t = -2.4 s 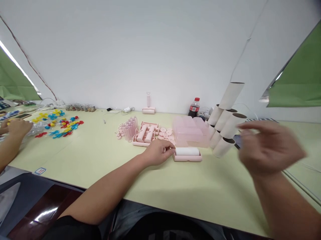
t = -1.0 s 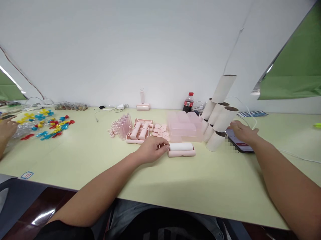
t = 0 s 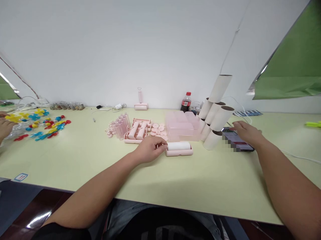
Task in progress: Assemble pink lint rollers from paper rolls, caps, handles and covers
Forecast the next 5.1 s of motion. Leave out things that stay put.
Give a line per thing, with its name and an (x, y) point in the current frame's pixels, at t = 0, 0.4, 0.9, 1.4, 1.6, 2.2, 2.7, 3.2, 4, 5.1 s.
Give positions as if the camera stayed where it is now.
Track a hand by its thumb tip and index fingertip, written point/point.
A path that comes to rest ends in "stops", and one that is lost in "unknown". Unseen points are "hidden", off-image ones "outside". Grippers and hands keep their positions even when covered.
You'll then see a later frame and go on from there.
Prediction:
right hand: (235, 123)/(232, 127) (234, 123)/(231, 127) (234, 124)/(231, 127) (234, 123)/(232, 128) (234, 123)/(231, 128) (232, 123)/(228, 126) (235, 123)/(233, 126) (234, 131)/(234, 127) (237, 132)/(235, 129) unknown

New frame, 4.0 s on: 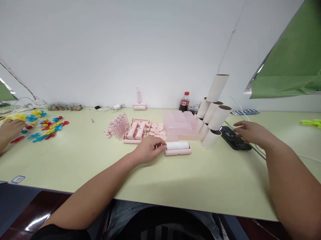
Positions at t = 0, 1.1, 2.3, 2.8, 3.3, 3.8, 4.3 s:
left hand: (165, 147)/(165, 149) (165, 147)/(166, 150) (137, 119)/(139, 121) (103, 130)/(104, 129) (109, 134)/(108, 136) (109, 135)/(107, 137) (103, 126)/(100, 124)

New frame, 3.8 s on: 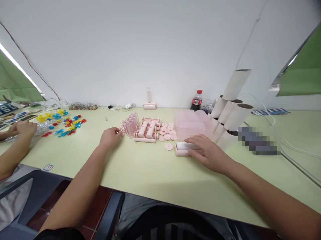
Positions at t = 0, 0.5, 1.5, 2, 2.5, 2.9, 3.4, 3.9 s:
translucent pink handle: hidden hidden (172, 136) (197, 151) (180, 156) (183, 155) stops
small pink handle cap with loop: hidden (115, 128) (148, 142) (170, 151) (170, 152) (175, 151) hidden hidden
left hand: (121, 133)/(120, 134) (117, 123)/(114, 121) (161, 122)/(156, 123) (172, 128)/(172, 137) (168, 127)/(170, 140) (179, 137)/(177, 147) (176, 137)/(175, 147) (176, 138)/(175, 148)
right hand: (190, 150)/(184, 143) (194, 143)/(189, 140) (187, 151)/(184, 133) (188, 156)/(189, 154) (179, 162)/(173, 154) (182, 159)/(176, 152) (180, 161)/(176, 151) (180, 162)/(174, 152)

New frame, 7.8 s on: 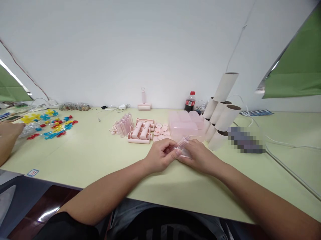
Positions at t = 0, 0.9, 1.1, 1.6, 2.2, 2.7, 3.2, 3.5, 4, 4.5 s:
pink roller head with white paper roll: (185, 151) (197, 139) (197, 139) (198, 138) (199, 137) (198, 138) (195, 140) (194, 140) (193, 142) (192, 142)
left hand: (181, 151)/(178, 151) (182, 152)/(178, 152) (180, 150)/(180, 154) (180, 149)/(181, 148) (180, 147)/(178, 154) (179, 146)/(179, 156) (179, 147)/(176, 159) (179, 148)/(173, 159) stops
right hand: (178, 156)/(177, 151) (197, 133)/(194, 136) (198, 133)/(194, 135) (197, 133)/(193, 134) (197, 135)/(194, 129) (196, 136)/(193, 130) (194, 138)/(191, 133) (192, 139)/(189, 132) (190, 140)/(188, 133) (189, 141)/(187, 133)

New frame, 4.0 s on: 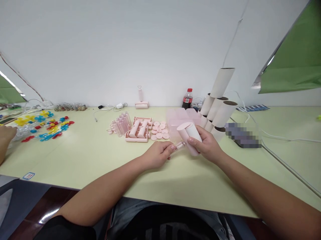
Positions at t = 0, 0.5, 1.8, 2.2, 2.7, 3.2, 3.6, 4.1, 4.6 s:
pink roller head with white paper roll: (190, 139) (189, 139) (194, 140) (193, 133) (202, 119) (191, 124) (190, 125) (193, 125) (194, 121)
translucent pink handle: (178, 146) (178, 147) (179, 149) (177, 151) (191, 144) (195, 149) (195, 141) (193, 144) (194, 144)
small pink handle cap with loop: hidden hidden hidden (171, 164) (186, 159) (197, 161) (196, 159) (194, 156) (197, 161)
left hand: (176, 146)/(171, 157) (176, 146)/(170, 157) (178, 147)/(179, 155) (176, 142)/(179, 154) (169, 143)/(170, 147) (165, 150)/(162, 150) stops
right hand: (188, 137)/(185, 130) (186, 138)/(184, 130) (198, 130)/(184, 132) (182, 147)/(171, 142) (193, 131)/(189, 133) (186, 137)/(189, 139) (185, 137)/(192, 136) (188, 137)/(186, 139) (195, 132)/(185, 135)

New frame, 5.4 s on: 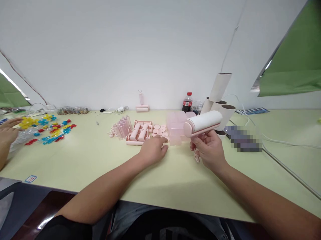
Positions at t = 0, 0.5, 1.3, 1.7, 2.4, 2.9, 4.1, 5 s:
pink roller head with white paper roll: (203, 124) (205, 124) (206, 122) (219, 124) (214, 126) (194, 131) (183, 136) (183, 135)
translucent pink handle: (197, 146) (197, 145) (198, 144) (203, 143) (202, 145) (195, 150) (188, 153) (188, 152)
small pink handle cap with loop: (197, 159) (196, 158) (193, 158) (196, 158) (197, 161) (196, 166) (193, 171) (194, 172)
translucent pink roller cover: (181, 130) (181, 130) (181, 130) (181, 130) (181, 129) (182, 120) (180, 128) (182, 132)
left hand: (166, 145)/(167, 141) (177, 132)/(178, 127) (174, 133)/(177, 125) (197, 164)/(191, 167) (177, 136)/(175, 130) (172, 126)/(170, 118) (168, 137)/(167, 124) (171, 141)/(170, 128)
right hand: (190, 134)/(197, 133) (191, 137)/(194, 140) (195, 134)/(193, 134) (194, 136)/(200, 138) (191, 138)/(197, 143) (182, 147)/(188, 149) (177, 149)/(181, 153) (177, 148)/(182, 153)

